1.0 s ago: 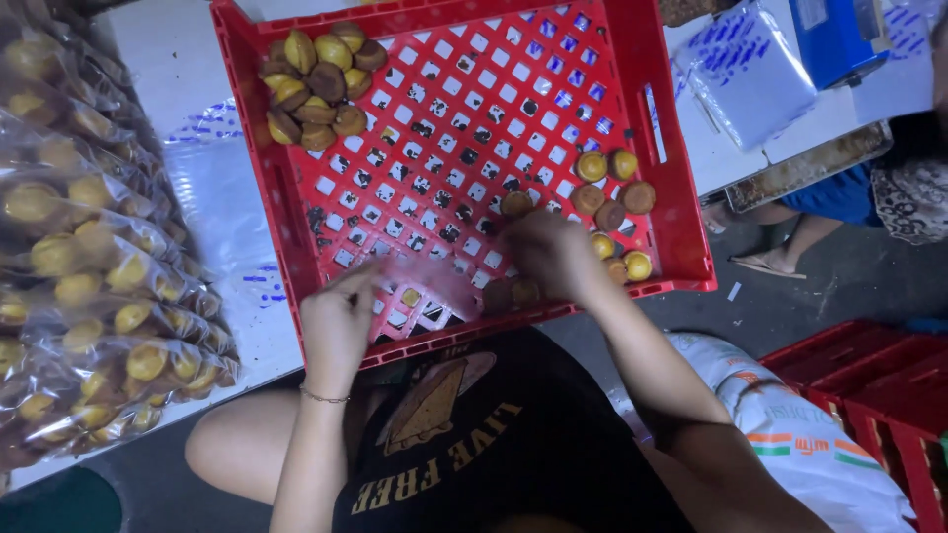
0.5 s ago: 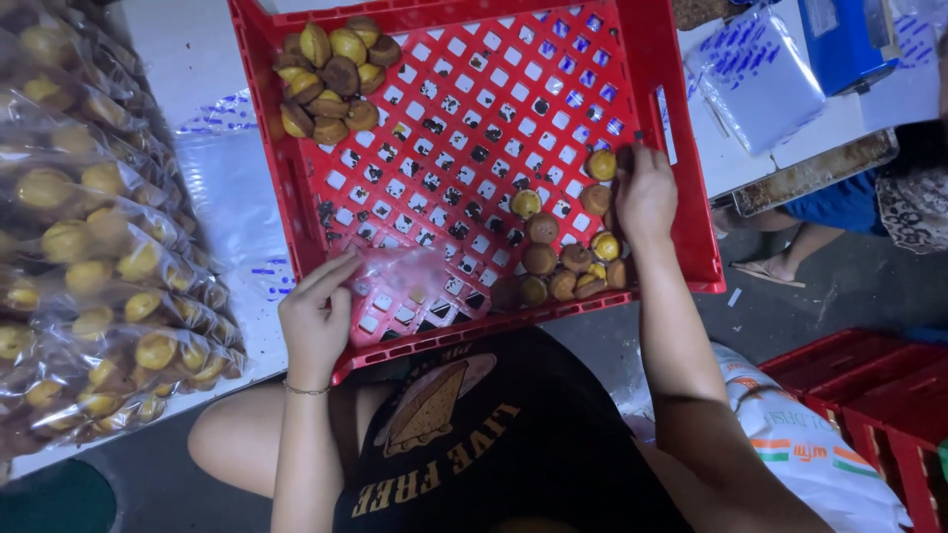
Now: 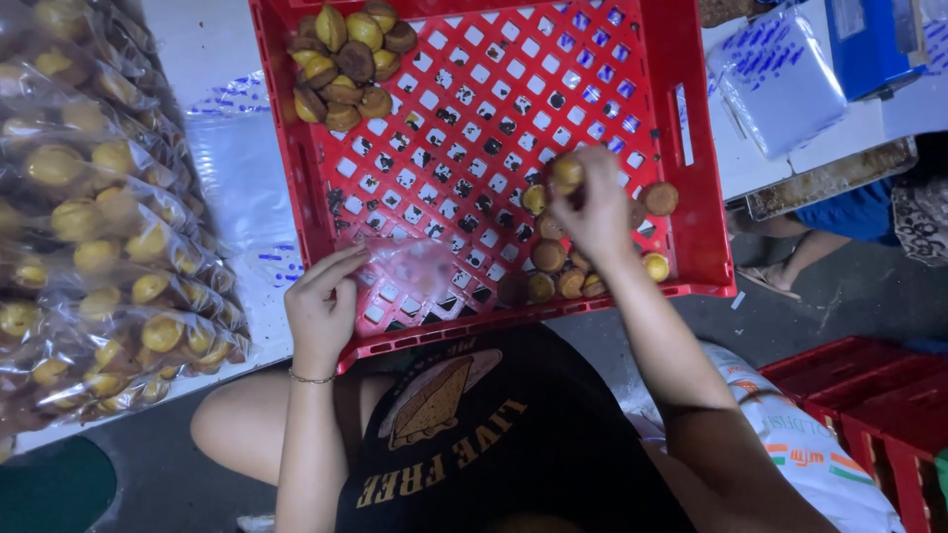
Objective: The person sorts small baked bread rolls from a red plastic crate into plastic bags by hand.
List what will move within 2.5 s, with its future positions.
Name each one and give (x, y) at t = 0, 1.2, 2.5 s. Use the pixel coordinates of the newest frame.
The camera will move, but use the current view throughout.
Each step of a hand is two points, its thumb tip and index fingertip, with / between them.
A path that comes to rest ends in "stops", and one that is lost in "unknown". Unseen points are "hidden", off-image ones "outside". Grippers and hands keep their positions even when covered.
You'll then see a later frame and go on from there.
clear plastic bag: (407, 272) (413, 282) (445, 270)
handful of small bread rolls: (567, 176) (435, 252) (451, 261)
left hand: (342, 278)/(371, 260) (427, 253)/(434, 216) (430, 291)/(452, 225)
right hand: (556, 186)/(572, 155) (437, 268)/(412, 236) (542, 264)/(541, 254)

